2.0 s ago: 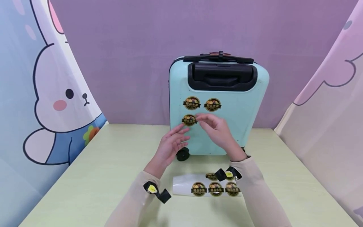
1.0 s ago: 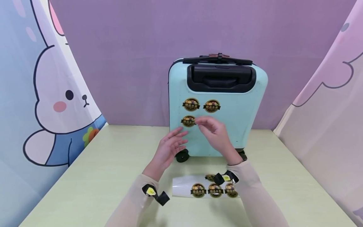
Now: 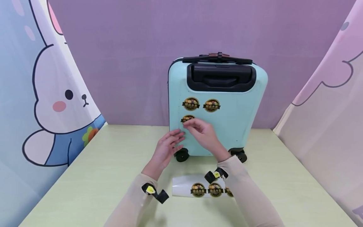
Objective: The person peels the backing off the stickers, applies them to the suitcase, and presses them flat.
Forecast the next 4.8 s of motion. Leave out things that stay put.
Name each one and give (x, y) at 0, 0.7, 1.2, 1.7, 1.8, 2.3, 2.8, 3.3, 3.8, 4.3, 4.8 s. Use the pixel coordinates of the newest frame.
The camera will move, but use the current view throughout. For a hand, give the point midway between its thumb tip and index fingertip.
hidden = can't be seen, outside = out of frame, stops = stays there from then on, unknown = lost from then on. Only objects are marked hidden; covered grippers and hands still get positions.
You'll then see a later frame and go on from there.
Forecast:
left hand: (178, 134) (178, 134) (178, 133) (179, 134) (179, 135) (180, 138) (183, 145) (191, 155) (196, 164) (200, 174) (198, 175)
right hand: (184, 126) (190, 118) (193, 124) (192, 133) (192, 134) (194, 139) (198, 151) (202, 159) (208, 166) (212, 169) (213, 170)

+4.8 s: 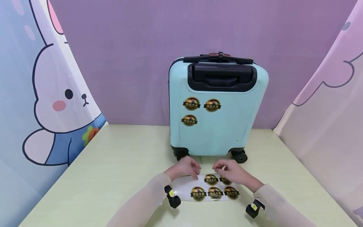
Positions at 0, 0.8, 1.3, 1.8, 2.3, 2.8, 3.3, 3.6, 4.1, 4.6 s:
right hand: (213, 170) (211, 172) (206, 173) (204, 176) (204, 177) (205, 178) (206, 177) stops

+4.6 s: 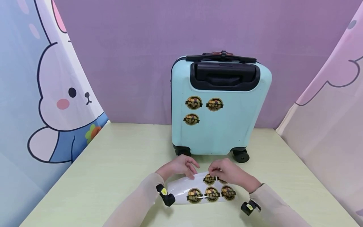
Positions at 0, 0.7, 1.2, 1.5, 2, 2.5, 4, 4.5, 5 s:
white sticker backing sheet: (202, 187) (201, 187) (199, 186) (197, 183) stops
round black and gold sticker: (209, 178) (210, 178) (212, 175) (213, 173) (214, 170) (213, 167) (208, 158) (208, 153) (208, 149)
left hand: (195, 174) (194, 173) (192, 172) (191, 171) (190, 169) (193, 166) (201, 160) (202, 157) (202, 153)
right hand: (210, 175) (211, 173) (212, 171) (213, 169) (214, 167) (213, 163) (209, 153) (209, 149) (210, 143)

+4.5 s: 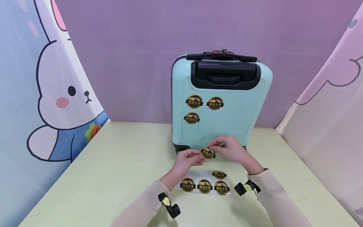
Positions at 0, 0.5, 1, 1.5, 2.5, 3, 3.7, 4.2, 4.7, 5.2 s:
round black and gold sticker: (208, 153) (209, 149) (210, 144) (210, 139) (210, 133) (211, 129) (211, 125) (211, 122) stops
left hand: (202, 156) (202, 152) (203, 149) (202, 145) (201, 137) (201, 133) (201, 128) stops
right hand: (209, 148) (210, 142) (213, 135) (216, 132) (218, 124) (220, 121) (220, 119) (219, 119) (217, 120) (217, 122)

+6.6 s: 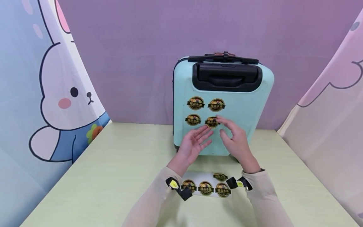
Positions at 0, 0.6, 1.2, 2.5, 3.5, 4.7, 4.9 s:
left hand: (202, 127) (202, 128) (201, 129) (198, 133) (197, 134) (197, 138) (198, 140)
right hand: (218, 125) (220, 124) (218, 125) (206, 124) (217, 121) (216, 132) (215, 135)

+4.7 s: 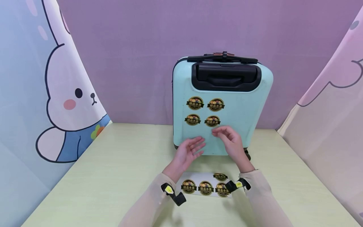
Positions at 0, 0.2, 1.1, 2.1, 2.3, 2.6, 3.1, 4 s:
white sticker backing sheet: (198, 182) (198, 182) (198, 182) (196, 183) (195, 183) (195, 180) (196, 175) (200, 170)
left hand: (197, 138) (198, 140) (197, 158) (184, 180) (182, 182) (181, 180) (185, 177) (191, 176)
right hand: (215, 132) (215, 134) (208, 158) (206, 171) (206, 171) (205, 172) (202, 174) (195, 173)

